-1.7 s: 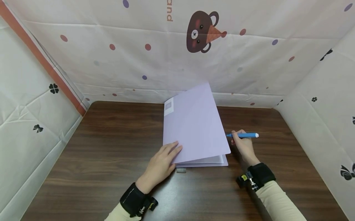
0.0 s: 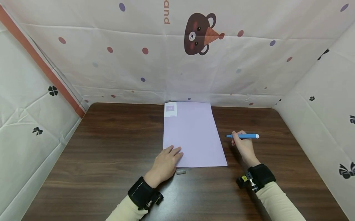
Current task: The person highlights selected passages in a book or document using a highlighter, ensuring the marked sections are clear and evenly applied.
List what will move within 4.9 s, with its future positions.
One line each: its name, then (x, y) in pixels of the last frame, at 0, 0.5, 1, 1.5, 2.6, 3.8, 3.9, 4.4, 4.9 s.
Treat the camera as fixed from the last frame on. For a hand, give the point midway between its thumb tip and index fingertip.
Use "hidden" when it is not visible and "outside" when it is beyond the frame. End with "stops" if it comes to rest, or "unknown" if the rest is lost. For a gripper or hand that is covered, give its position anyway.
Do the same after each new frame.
blue highlighter: (243, 136) (245, 136) (246, 136) (247, 136) (246, 137) (246, 137) (247, 138) (246, 135) (247, 130)
left hand: (180, 161) (179, 161) (181, 160) (181, 159) (182, 174) (181, 175) (181, 175) (182, 176) (183, 169)
right hand: (236, 135) (237, 135) (239, 135) (239, 136) (239, 136) (239, 137) (239, 137) (239, 135) (239, 128)

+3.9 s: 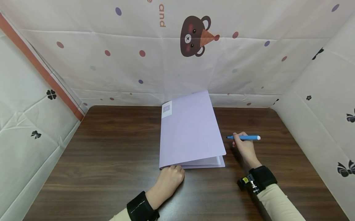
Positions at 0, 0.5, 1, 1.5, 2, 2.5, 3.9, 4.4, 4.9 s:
blue highlighter: (244, 138) (243, 135) (244, 129) (243, 122) (239, 118) (229, 114) (207, 116) (207, 117) (205, 119)
clear highlighter cap: hidden hidden (182, 169) (177, 154) (177, 141) (178, 129) (187, 119) (186, 118) (184, 122)
left hand: (179, 176) (180, 177) (180, 169) (176, 155) (175, 142) (177, 129) (187, 118) (185, 118) (185, 121)
right hand: (237, 137) (237, 135) (236, 128) (234, 121) (228, 117) (217, 113) (196, 118) stops

